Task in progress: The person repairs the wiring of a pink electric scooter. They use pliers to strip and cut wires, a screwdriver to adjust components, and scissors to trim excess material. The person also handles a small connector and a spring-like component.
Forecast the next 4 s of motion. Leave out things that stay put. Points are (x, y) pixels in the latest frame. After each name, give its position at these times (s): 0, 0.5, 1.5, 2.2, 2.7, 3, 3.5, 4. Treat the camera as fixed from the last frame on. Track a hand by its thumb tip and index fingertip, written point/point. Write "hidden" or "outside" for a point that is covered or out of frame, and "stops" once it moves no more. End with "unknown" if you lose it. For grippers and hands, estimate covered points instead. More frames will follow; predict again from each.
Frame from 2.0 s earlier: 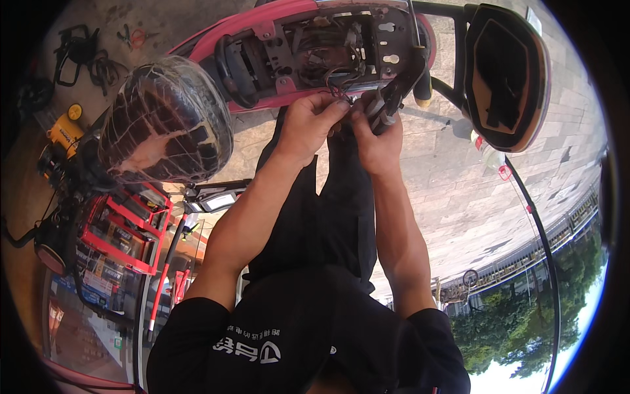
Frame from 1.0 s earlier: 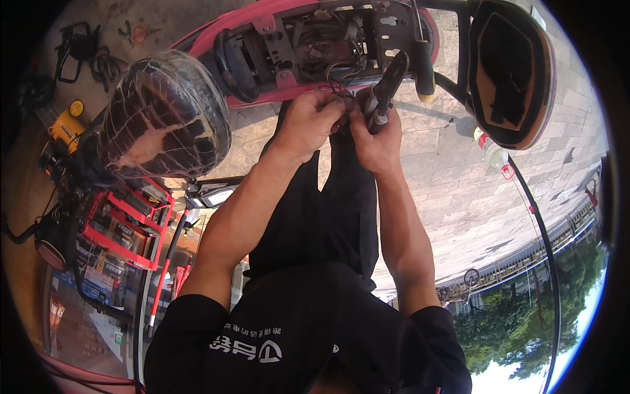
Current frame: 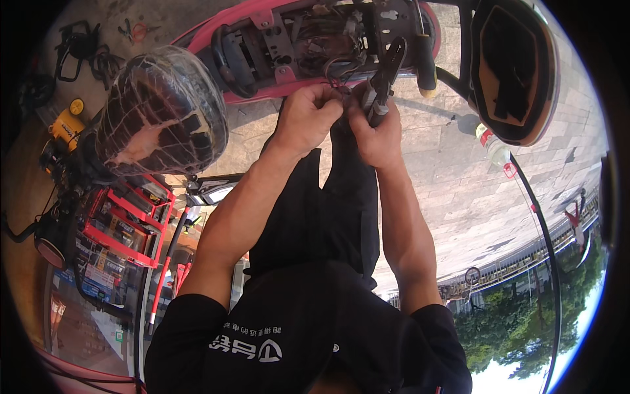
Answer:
black-handled wire stripper pliers: (380, 91) (397, 81) (399, 55) (392, 55) (388, 59) (389, 62) (384, 62) (391, 66)
bundle of thin scooter wires: (340, 81) (334, 81) (355, 74) stops
left hand: (338, 104)/(342, 104) (326, 93)/(328, 93) (352, 74)/(352, 73) (346, 78)/(347, 72) (341, 76)/(342, 72) (342, 80)/(343, 76) stops
right hand: (349, 106)/(354, 93) (369, 94)/(365, 83) (368, 70)/(372, 59) (363, 71)/(365, 65) (352, 74)/(359, 64) (354, 76)/(359, 65) stops

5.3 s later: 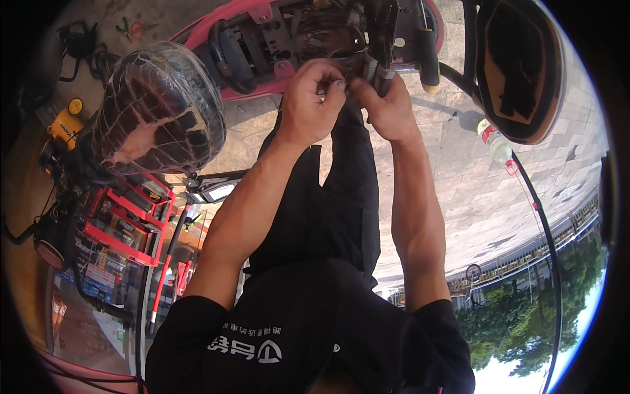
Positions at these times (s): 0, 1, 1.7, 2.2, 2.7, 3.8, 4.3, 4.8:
black-handled wire stripper pliers: (380, 61) (389, 72) (372, 105) (332, 78) (380, 78) (358, 114) (355, 106) (358, 104)
bundle of thin scooter wires: (348, 71) (349, 74) (334, 81) (326, 88) (337, 81) (333, 75) stops
left hand: (340, 84)/(340, 80) (341, 79)/(341, 74) (329, 103)/(331, 99) (328, 110)/(329, 104) (335, 104)/(334, 98) stops
right hand: (353, 80)/(352, 71) (356, 83)/(356, 79) (344, 116)/(349, 106) (336, 102)/(344, 73) (360, 98)/(364, 84) (383, 142)/(388, 89) (378, 132)/(377, 77) (383, 127)/(376, 80)

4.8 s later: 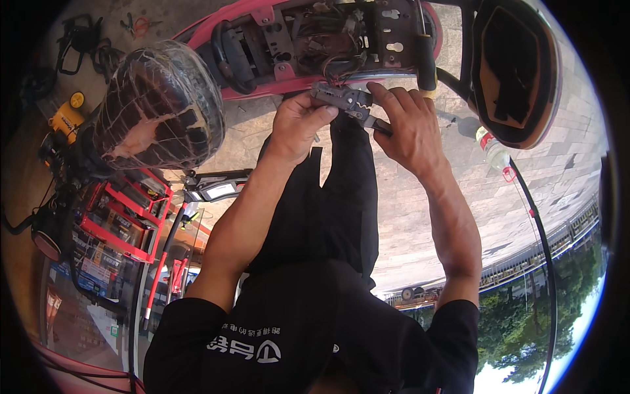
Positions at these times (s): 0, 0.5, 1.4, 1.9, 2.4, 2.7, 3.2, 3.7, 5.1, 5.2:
black-handled wire stripper pliers: (356, 107) (353, 111) (350, 108) (360, 109) (363, 128) (381, 144) (376, 151) (382, 155) (356, 13) (352, 12)
bundle of thin scooter wires: (333, 79) (331, 76) (331, 77) (329, 83) (329, 82) (325, 88) (324, 73) (348, 33) (322, 14) (320, 14)
left hand: (332, 111)/(335, 103) (334, 108)/(335, 103) (326, 111)/(329, 103) (324, 111)/(328, 106) (319, 108)/(323, 103) (322, 111)/(324, 114) (309, 123)/(303, 135) (359, 32)/(338, 20) (326, 13)/outside (323, 10)/outside
right hand: (380, 130)/(374, 84) (373, 135)/(366, 92) (372, 134)/(364, 86) (366, 129)/(365, 96) (367, 141)/(373, 113) (380, 158)/(393, 128) (373, 170)/(391, 134) (373, 172)/(391, 138) (345, 29)/(367, 15) (344, 27)/(368, 12)

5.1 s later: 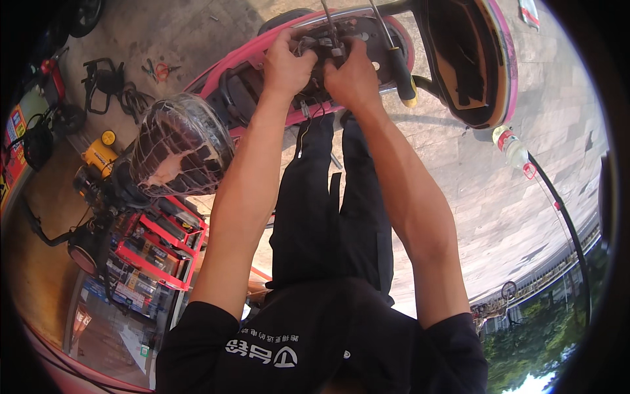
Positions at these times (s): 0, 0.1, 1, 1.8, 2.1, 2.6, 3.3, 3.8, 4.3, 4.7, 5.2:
black-handled wire stripper pliers: (335, 43) (331, 44) (371, 55) (374, 55) (372, 55) (372, 56) (414, 52) (359, 50) (364, 43) (388, 29) (357, 31)
bundle of thin scooter wires: (311, 49) (309, 50) (353, 52) (352, 67) (352, 68) (353, 66) (349, 67) (342, 61) (343, 58) (353, 63) (351, 62)
left hand: (311, 49)/(304, 33) (308, 47)/(301, 33) (341, 56)/(341, 45) (342, 75)/(344, 66) (341, 75)/(344, 68) (342, 72)/(346, 66) (341, 67)/(342, 61) (332, 53)/(335, 55) (333, 54)/(335, 51) (346, 62)/(346, 56) (344, 59)/(346, 56)
right hand: (328, 61)/(346, 43) (326, 59)/(345, 40) (348, 64)/(366, 52) (353, 65)/(372, 50) (354, 65)/(371, 47) (355, 68)/(374, 50) (376, 59)/(398, 40) (342, 59)/(360, 39) (347, 56)/(361, 41) (361, 37)/(381, 17) (345, 47)/(361, 27)

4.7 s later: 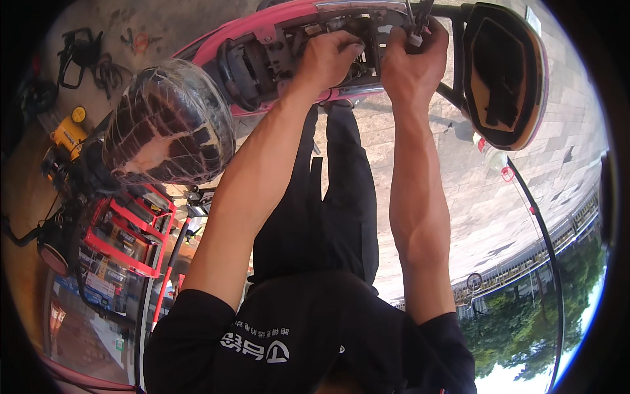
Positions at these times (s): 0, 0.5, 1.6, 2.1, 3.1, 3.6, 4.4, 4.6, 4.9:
black-handled wire stripper pliers: (418, 28) (379, 21) (407, 47) (403, 51) (405, 50) (400, 72) (387, 79) (387, 80) (373, 87)
bundle of thin scooter wires: (359, 51) (359, 50) (367, 58) (368, 60) (368, 64) (354, 62) (358, 68) (358, 70) (354, 72)
left hand: (359, 49)/(359, 43) (357, 46)/(357, 43) (360, 57)/(363, 53) (360, 62)/(363, 56) (362, 63)/(364, 56) (345, 53)/(346, 54) (354, 63)/(345, 65) (352, 67)/(344, 72) (350, 70)/(349, 77)
right hand: (390, 29)/(412, 14) (365, 34)/(383, 18) (379, 54)/(394, 43) (379, 59)/(399, 49) (380, 60)/(395, 49) (376, 77)/(392, 67) (363, 80)/(381, 68) (363, 79)/(382, 67) (354, 84)/(374, 70)

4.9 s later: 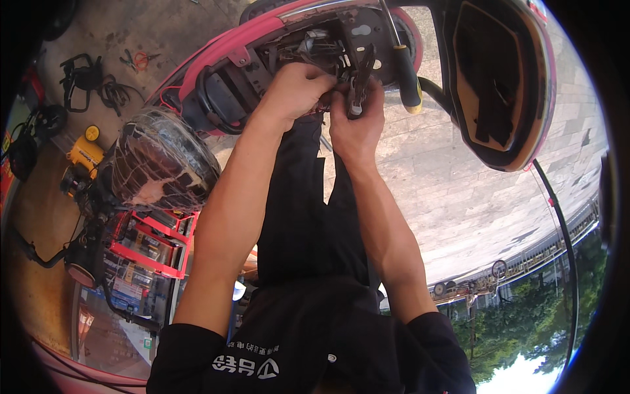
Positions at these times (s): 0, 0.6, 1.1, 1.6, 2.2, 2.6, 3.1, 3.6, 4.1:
black-handled wire stripper pliers: (357, 95) (346, 59) (327, 56) (358, 41) (319, 61) (325, 38) (406, 156) (396, 91) hidden
bundle of thin scooter wires: (337, 81) (324, 74) (327, 74) (335, 72) (330, 79) (329, 74) (325, 77) (306, 55) (306, 55)
left hand: (333, 78)/(334, 85) (316, 72)/(321, 75) (327, 75)/(331, 70) (325, 74)/(330, 72) (322, 73)/(327, 81) (326, 68)/(332, 72) (312, 72)/(314, 70) (307, 55)/(304, 49) (320, 32)/(326, 17)
right hand: (336, 94)/(357, 75) (342, 75)/(354, 46) (339, 69)/(331, 43) (351, 62)/(361, 38) (336, 72)/(324, 45) (333, 55)/(334, 31) (396, 164)/(407, 150) (392, 99)/(402, 91) (426, 95)/(427, 87)

